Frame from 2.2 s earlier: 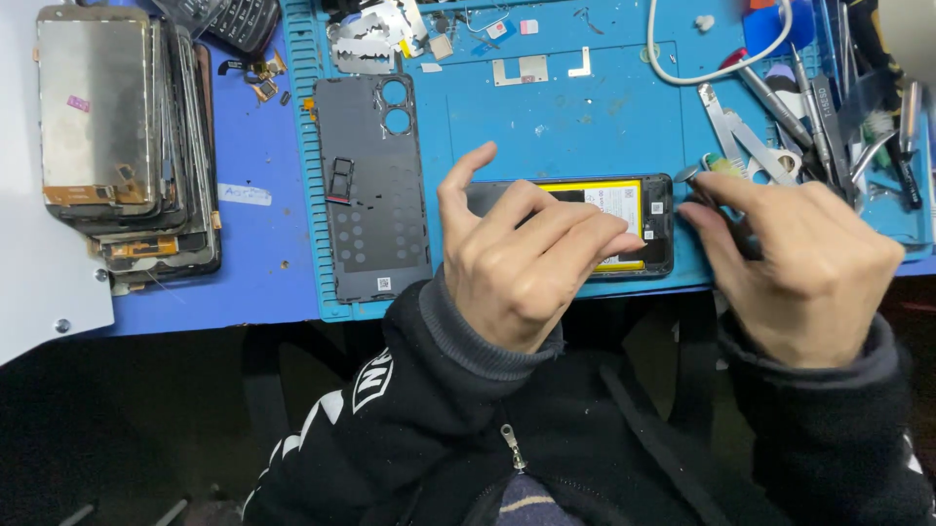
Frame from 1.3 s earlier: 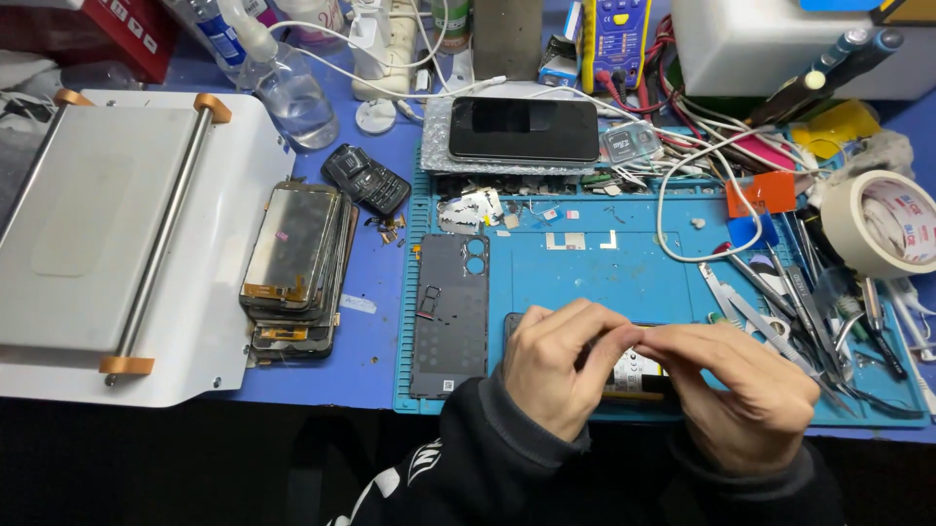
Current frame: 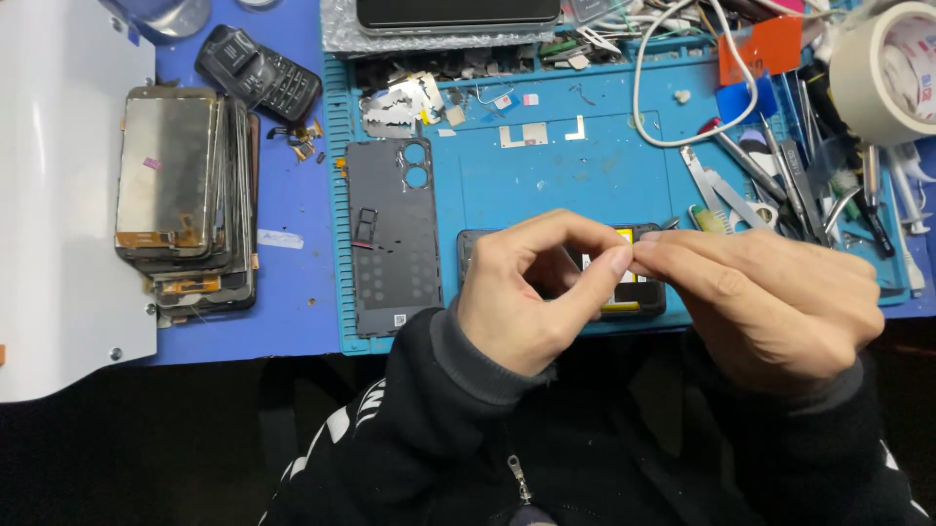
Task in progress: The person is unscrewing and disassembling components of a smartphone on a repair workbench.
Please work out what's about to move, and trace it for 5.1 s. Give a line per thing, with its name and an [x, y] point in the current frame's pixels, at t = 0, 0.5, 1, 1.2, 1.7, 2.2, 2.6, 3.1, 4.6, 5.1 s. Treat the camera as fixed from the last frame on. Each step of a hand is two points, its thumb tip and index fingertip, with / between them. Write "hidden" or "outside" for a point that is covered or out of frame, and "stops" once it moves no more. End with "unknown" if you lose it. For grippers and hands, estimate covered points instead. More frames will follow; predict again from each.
precision screwdriver: hidden [714, 256] [714, 256] [714, 256] [714, 256] [714, 256] [714, 256] [714, 256] hidden [796, 244]
tiny black screw: hidden [653, 251] [664, 255] [665, 259] [661, 255] [656, 257] [654, 264] [640, 256] [632, 252] [678, 266]
left hand: [624, 258]/[626, 254] [629, 251]/[651, 255] [641, 257]/[654, 256] [644, 263]/[650, 270] [646, 267]/[647, 271] [637, 261]/[644, 262] [623, 258]/[647, 279] [612, 251]/[637, 279] [607, 253]/[624, 253] [659, 282]/[659, 269]
right hand: [668, 244]/[649, 228] [673, 244]/[688, 225] [686, 251]/[694, 244] [682, 255]/[693, 246] [677, 267]/[682, 241] [660, 253]/[679, 244] [737, 268]/[748, 282] [788, 353]/[810, 328] unknown

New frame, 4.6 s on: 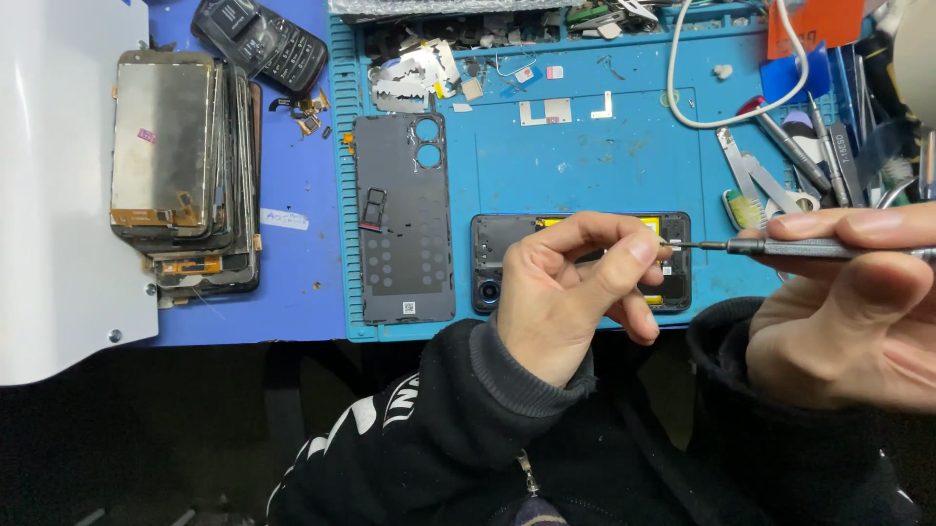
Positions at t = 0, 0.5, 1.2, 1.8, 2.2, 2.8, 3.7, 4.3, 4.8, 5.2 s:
precision screwdriver: hidden [860, 239] [822, 200] [779, 208] [770, 204] [741, 182] [713, 192] [733, 193] [830, 214] [753, 237]
tiny black screw: [664, 243] [720, 260] hidden hidden hidden hidden hidden hidden hidden hidden
left hand: [638, 243]/[654, 242] [697, 276]/[699, 262] [687, 270]/[680, 225] [702, 302]/[674, 223] [697, 357]/[668, 244] [681, 293]/[689, 256] [671, 294]/[681, 258] [681, 299]/[689, 257] [681, 302]/[690, 253] [683, 307]/[687, 264]

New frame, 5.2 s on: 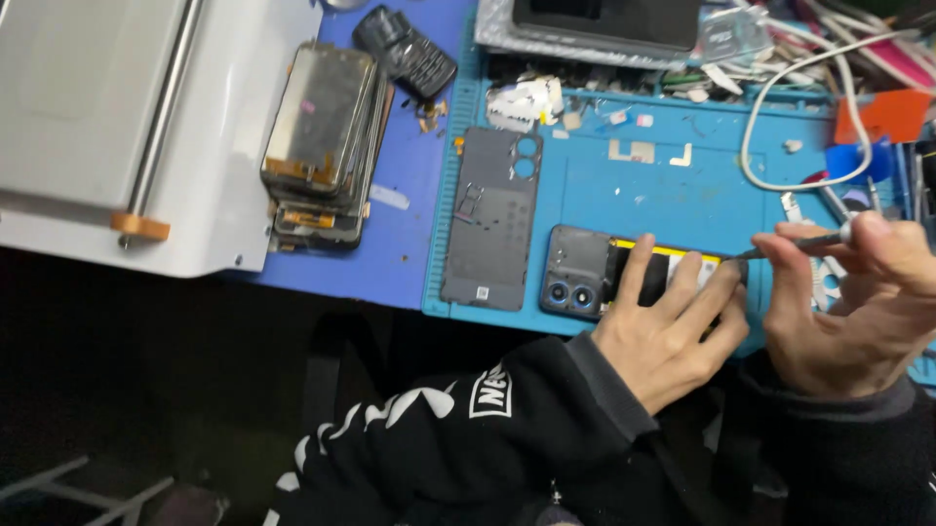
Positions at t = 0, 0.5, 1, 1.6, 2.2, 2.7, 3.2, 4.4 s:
precision screwdriver: [797, 245] [816, 286] [828, 295] [874, 317] [855, 321] [840, 334] [814, 354] [809, 359]
left hand: [720, 336]/[728, 298] [471, 249]/[473, 236] [495, 243]/[490, 255] [729, 311]/[725, 300] [726, 301]/[730, 291] [729, 324]/[738, 310] [719, 353]/[735, 321] [702, 349]/[712, 337]
right hand: [766, 253]/[863, 242] [864, 301]/[826, 288] [865, 306]/[849, 294] [919, 324]/[893, 309] [911, 348]/[870, 326] [803, 313]/[843, 312] [828, 356]/[762, 364] [797, 340]/[854, 341]

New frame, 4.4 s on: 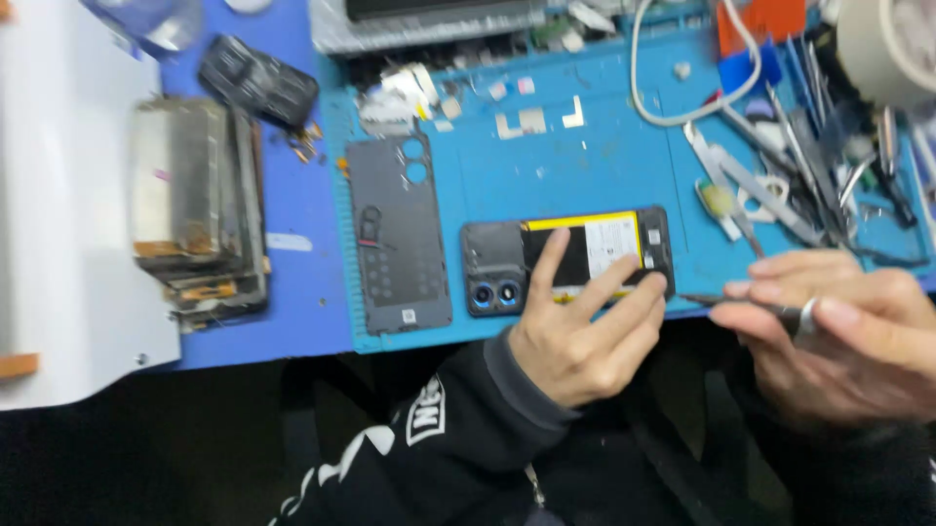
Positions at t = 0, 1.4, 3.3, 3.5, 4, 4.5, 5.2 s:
precision screwdriver: [753, 307] [723, 273] [777, 248] [769, 258] [754, 266] [741, 300] [755, 284]
left hand: [645, 320]/[652, 304] [646, 315]/[647, 307] [350, 282]/[357, 263] [367, 283]/[361, 266] [354, 302]/[346, 314] [602, 328]/[614, 313] [647, 299]/[632, 293]
right hand: [739, 287]/[794, 279] [720, 279]/[796, 229] [797, 254]/[792, 238] [807, 249]/[778, 247] [802, 256]/[766, 268] [762, 298]/[746, 299] [722, 258]/[772, 251]

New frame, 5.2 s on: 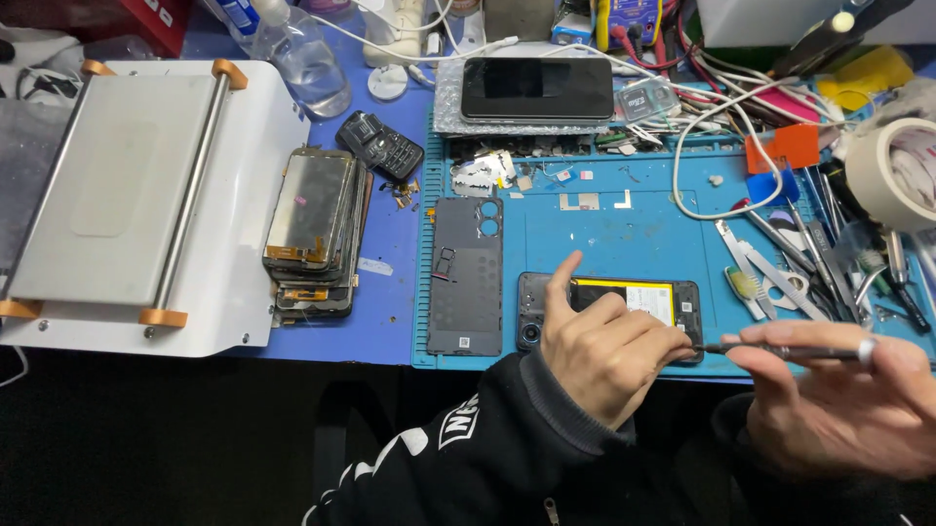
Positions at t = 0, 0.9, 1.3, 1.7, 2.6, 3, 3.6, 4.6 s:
precision screwdriver: [787, 351] [779, 366] [774, 367] [776, 369] [755, 350] [737, 341] [731, 350] [748, 349]
left hand: [690, 350]/[677, 344] [689, 362]/[678, 355] [687, 374]/[683, 345] [661, 377]/[669, 344] [664, 394]/[686, 359] [660, 399]/[682, 361] [660, 392]/[680, 359] [663, 388]/[679, 358]
right hand: [758, 326]/[802, 324] [817, 366]/[762, 356] [755, 372]/[748, 351] [795, 368]/[757, 362] [739, 349]/[829, 334] [724, 348]/[802, 316] [723, 349]/[800, 327] [719, 346]/[815, 325]

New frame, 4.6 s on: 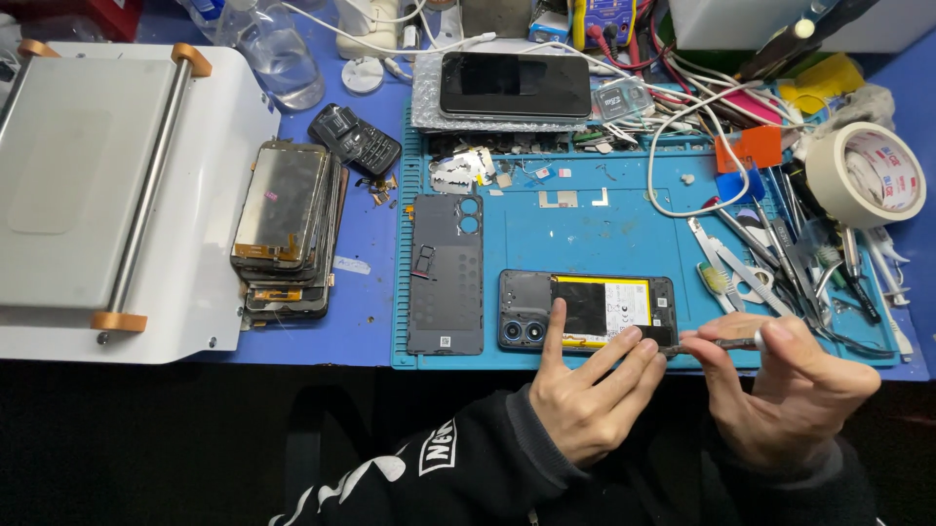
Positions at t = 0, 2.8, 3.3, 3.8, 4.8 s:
precision screwdriver: [721, 345] hidden hidden [771, 336] [769, 340]
SIM card tray: [424, 262] [425, 277] [453, 272] [454, 261] [454, 261]
left hand: [644, 386]/[658, 357] [388, 300]/[395, 293] [389, 296]/[408, 275] [415, 304]/[419, 299] [658, 352]/[644, 342]

